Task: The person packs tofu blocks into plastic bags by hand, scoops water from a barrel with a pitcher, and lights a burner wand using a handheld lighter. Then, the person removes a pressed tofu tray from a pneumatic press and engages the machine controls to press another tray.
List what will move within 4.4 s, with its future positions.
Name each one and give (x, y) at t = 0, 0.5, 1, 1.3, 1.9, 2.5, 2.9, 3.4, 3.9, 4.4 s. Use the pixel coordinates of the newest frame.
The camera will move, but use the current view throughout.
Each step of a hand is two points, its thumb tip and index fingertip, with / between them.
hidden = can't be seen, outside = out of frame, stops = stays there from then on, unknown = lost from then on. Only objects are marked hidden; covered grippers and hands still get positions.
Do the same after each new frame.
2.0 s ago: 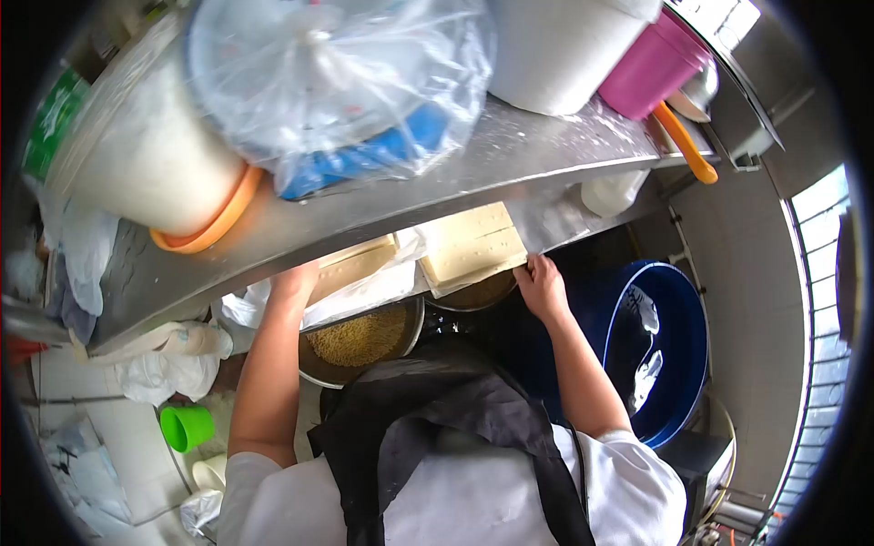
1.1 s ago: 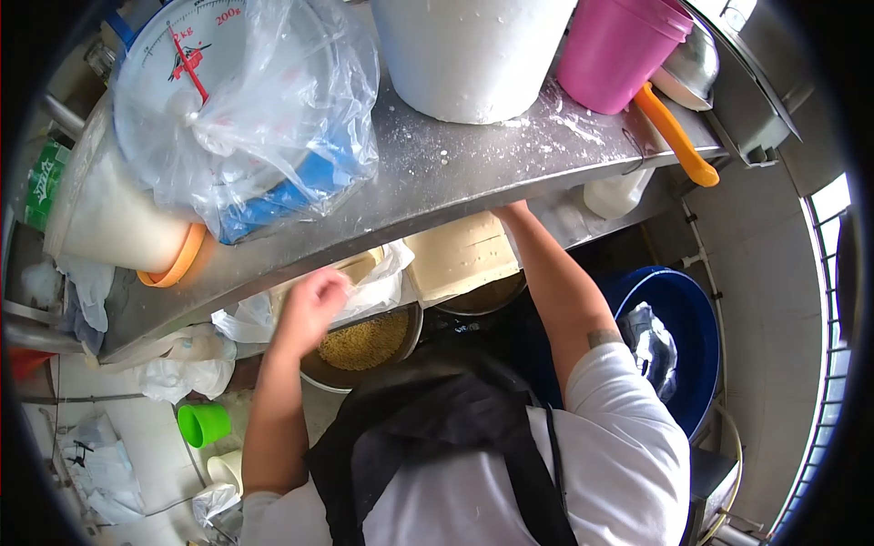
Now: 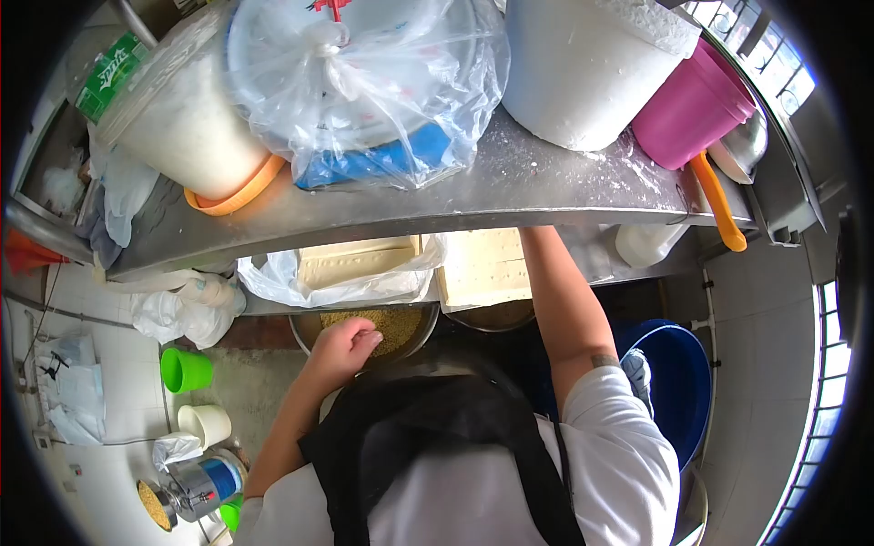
long pale tofu block: hidden (523, 299) (363, 268) (357, 268) (351, 265) (351, 265) (351, 265) (351, 265) (351, 265) hidden
long pale tofu block: hidden hidden hidden hidden hidden hidden hidden hidden (538, 294) (413, 286)
left hand: (378, 334)/(373, 331) (464, 321)/(472, 295) (322, 258)/(322, 226) (317, 255)/(318, 249) (297, 241)/(287, 215) (292, 288)/(297, 274) (303, 344)/(305, 332) (387, 331)/(391, 328) (495, 286)/(509, 278) (343, 269)/(332, 224)
right hand: (495, 167)/(503, 154) (543, 284)/(564, 252) (408, 249)/(425, 208) (393, 253)/(411, 230) (415, 241)/(417, 202) (515, 189)/(519, 183) (506, 189)/(510, 183) (485, 180)/(489, 171) (581, 280)/(596, 260) (479, 277)/(498, 230)

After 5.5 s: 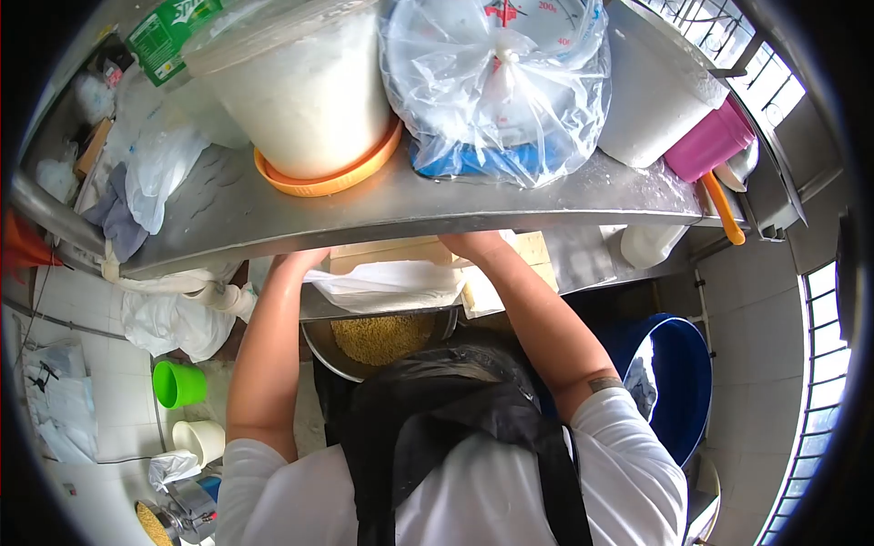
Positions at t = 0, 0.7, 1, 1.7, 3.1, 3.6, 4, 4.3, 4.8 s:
long pale tofu block: (391, 251) (373, 243) (373, 243) hidden hidden hidden hidden hidden hidden
white plastic bag of tofu: (388, 278) (380, 272) (366, 278) (377, 280) (387, 275) stops
left hand: (334, 213)/(326, 198) (268, 209)/(272, 207) (302, 188)/(305, 177) (377, 226)/(381, 230) (357, 278)/(349, 279) (383, 245)/(380, 242) (378, 252)/(385, 242) (372, 248)/(374, 236) (356, 247)/(351, 245)
right hand: (438, 204)/(433, 198) (466, 186)/(459, 178) (361, 209)/(361, 210) (355, 198)/(357, 177) (403, 228)/(402, 215) (384, 256)/(383, 256) (395, 239)/(396, 245) (387, 253)/(383, 253) (406, 243)/(408, 242)

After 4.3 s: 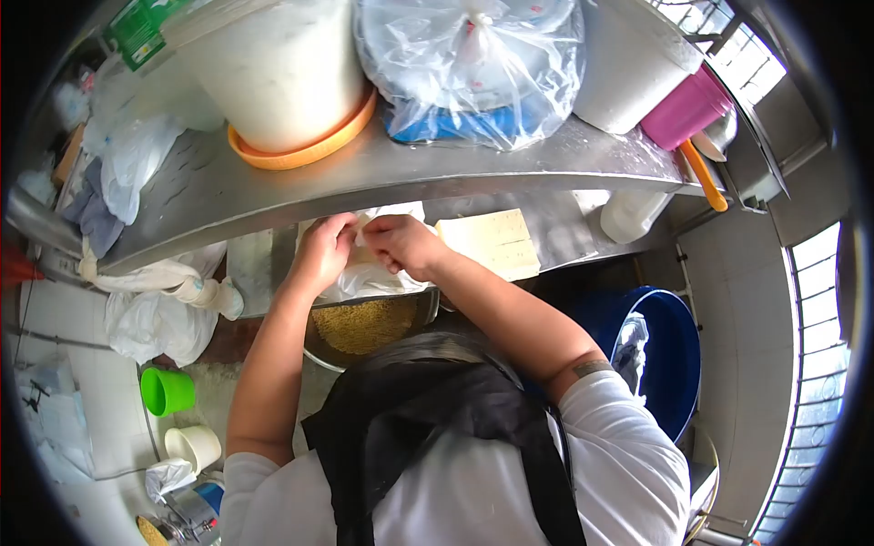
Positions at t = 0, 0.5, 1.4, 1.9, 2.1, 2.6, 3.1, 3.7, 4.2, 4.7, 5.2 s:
white plastic bag of tofu: (371, 259) (366, 258) (294, 275) (265, 291) (265, 295) (254, 289) stops
white plastic bag of tofu: hidden hidden (333, 211) hidden hidden hidden hidden hidden (366, 265) stops
left hand: (350, 229)/(351, 217) (333, 230)/(328, 228) (250, 246)/(257, 253) (251, 233)/(238, 219) (245, 233)/(239, 224) (393, 263)/(381, 241) (404, 208)/(388, 185) (359, 219)/(357, 208) (374, 320)/(369, 302) (345, 247)/(348, 247) (338, 255)/(318, 233)
right hand: (365, 233)/(361, 234) (383, 222)/(386, 222) (310, 267)/(315, 266) (244, 280)/(290, 250) (315, 288)/(320, 263) (530, 286)/(522, 294) (549, 257)/(536, 263) (465, 316)/(461, 320) (377, 278)/(372, 253) (455, 209)/(455, 185) (418, 223)/(414, 197)

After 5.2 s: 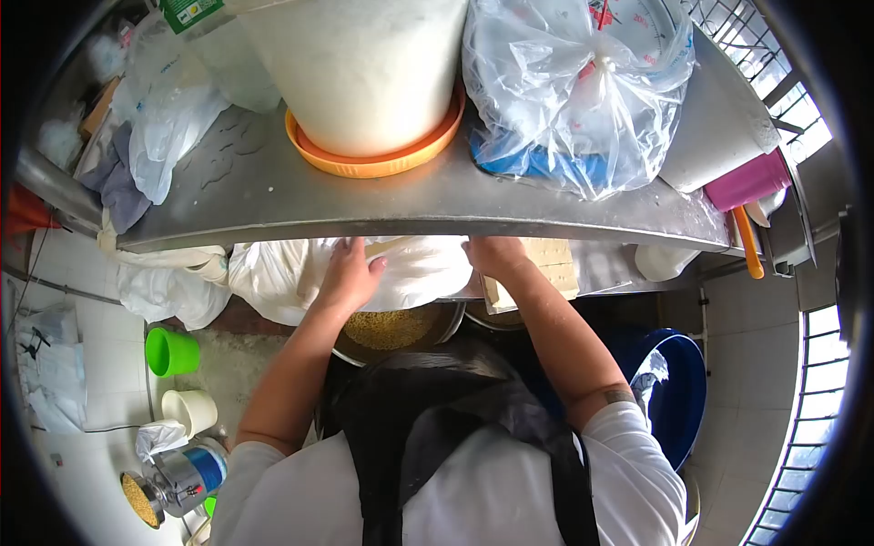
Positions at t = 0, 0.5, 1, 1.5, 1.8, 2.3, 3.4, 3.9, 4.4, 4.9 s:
long pale tofu block: (546, 281) (546, 281) (546, 281) (522, 282) (528, 284) (486, 266) (410, 241) stops
long pale tofu block: (546, 251) (546, 251) (546, 251) (546, 251) (546, 251) (546, 251) (546, 251) (530, 254) (551, 256) (505, 294)
white plastic bag of tofu: (407, 270) (408, 270) (438, 267) (438, 267) (438, 267) (438, 267) (420, 275) (424, 266) (415, 268) (406, 266)
left hand: (377, 256)/(359, 229) (386, 273)/(355, 222) (383, 252)/(359, 234) (486, 299)/(475, 284) (507, 285)/(492, 289) (434, 253)/(432, 243) (395, 277)/(387, 258) (428, 314)/(419, 297) (450, 321)/(443, 313) (462, 299)/(463, 279)
right hand: (464, 235)/(463, 208) (443, 261)/(445, 219) (542, 231)/(544, 217) (542, 288)/(572, 280) (558, 281)/(565, 280) (533, 260)/(544, 229) (548, 223)/(546, 217) (527, 250)/(544, 246) (559, 242)/(575, 224) (547, 270)/(553, 244)

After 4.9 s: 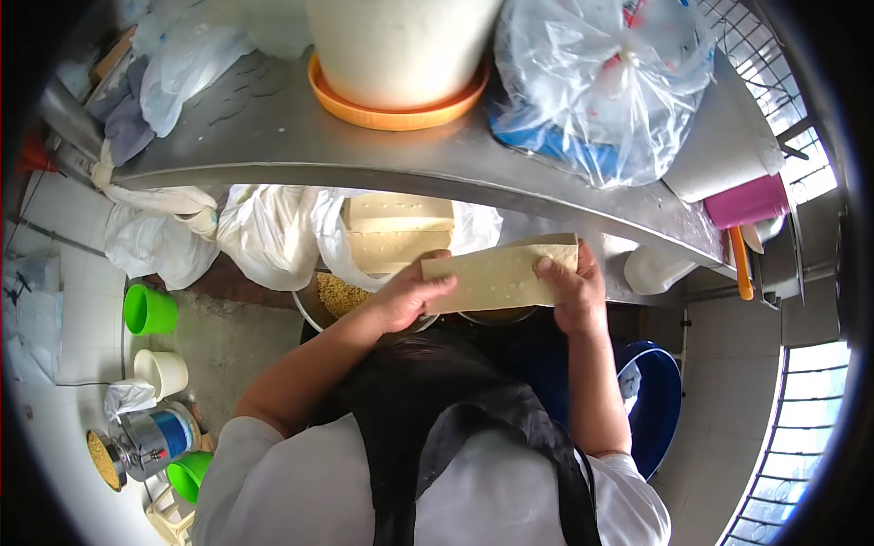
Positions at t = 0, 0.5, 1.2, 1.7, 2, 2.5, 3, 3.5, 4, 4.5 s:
long pale tofu block: (498, 276) (400, 242) stops
white plastic pitcher: (657, 269) (657, 269) (657, 269) (657, 269) (659, 272) (675, 320) (600, 334) (601, 437) (614, 402) (677, 403)
left hand: (452, 279)/(454, 261) (361, 227)/(354, 226) (367, 306)/(356, 306) (381, 337)/(373, 321) (415, 337)/(403, 321) (508, 309)/(519, 287) (522, 293)/(535, 279) (512, 316)/(540, 283) (523, 327)/(550, 322) (590, 313)/(603, 282)
right hand: (543, 258)/(551, 235) (440, 238)/(454, 222) (488, 247)/(487, 243) (572, 264)/(589, 253) (681, 263)/(691, 270) (705, 309)/(715, 295) (624, 281)/(624, 267) (627, 417)/(635, 415) (630, 396)/(637, 398) (699, 393)/(716, 376)

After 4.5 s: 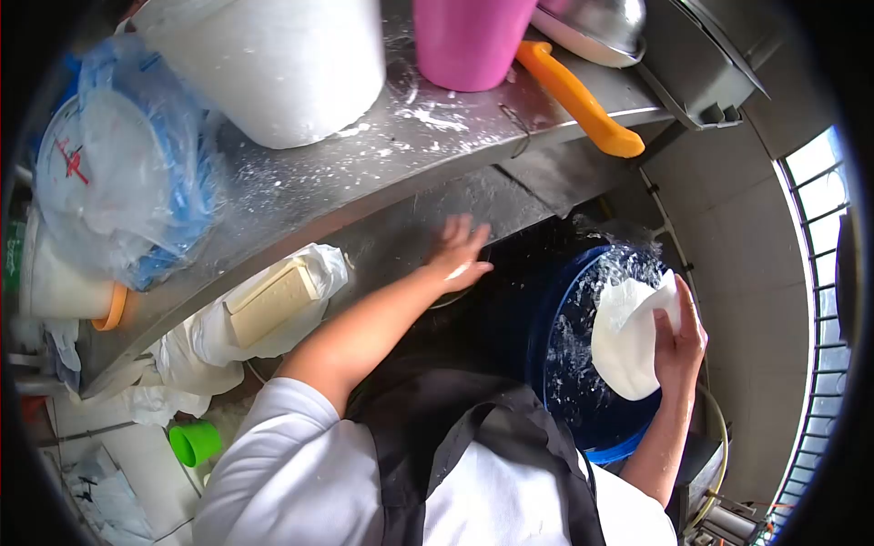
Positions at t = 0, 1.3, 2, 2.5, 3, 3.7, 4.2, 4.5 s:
white plastic bag of tofu: (191, 358) (191, 358) (191, 358) (174, 333) (165, 274) (156, 303) (156, 303) hidden
white plastic bag of tofu: (269, 306) (269, 306) (269, 306) (269, 306) (269, 306) (275, 301) (251, 314) (219, 327)
white plastic pitcher: (632, 334) (522, 141) stops
left hand: (486, 265)/(483, 223) (249, 348)/(243, 362) (187, 395)/(205, 386) (157, 332)/(186, 350) (144, 273)/(156, 261) (230, 332)/(246, 340) (228, 340)/(225, 341) (190, 354)/(184, 350)
right hand: (661, 307)/(678, 272) (357, 258)/(354, 231) (164, 323)/(155, 304) (170, 290)/(175, 295) (159, 226)/(171, 226) (262, 277)/(270, 260) (254, 310)/(265, 279) (220, 325)/(235, 298)

